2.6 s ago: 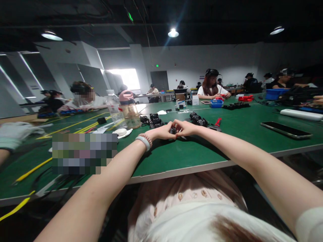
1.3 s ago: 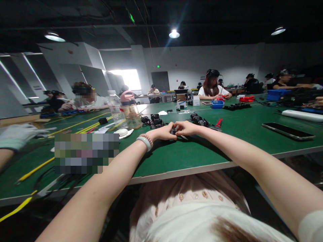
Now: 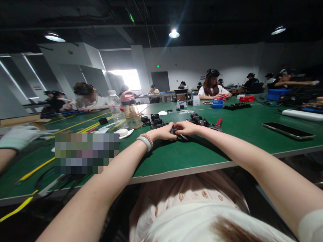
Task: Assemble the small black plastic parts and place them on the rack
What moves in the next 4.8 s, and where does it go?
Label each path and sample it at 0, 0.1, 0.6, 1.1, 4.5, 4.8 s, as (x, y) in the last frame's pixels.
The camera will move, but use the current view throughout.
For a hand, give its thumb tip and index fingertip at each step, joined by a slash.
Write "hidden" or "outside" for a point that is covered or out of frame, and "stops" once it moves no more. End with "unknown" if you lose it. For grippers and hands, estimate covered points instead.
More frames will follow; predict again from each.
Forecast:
left hand: (176, 138)/(176, 129) (176, 139)/(176, 129) (176, 139)/(177, 126) (177, 139)/(177, 127) (250, 224)/(253, 229) (238, 196)/(236, 191)

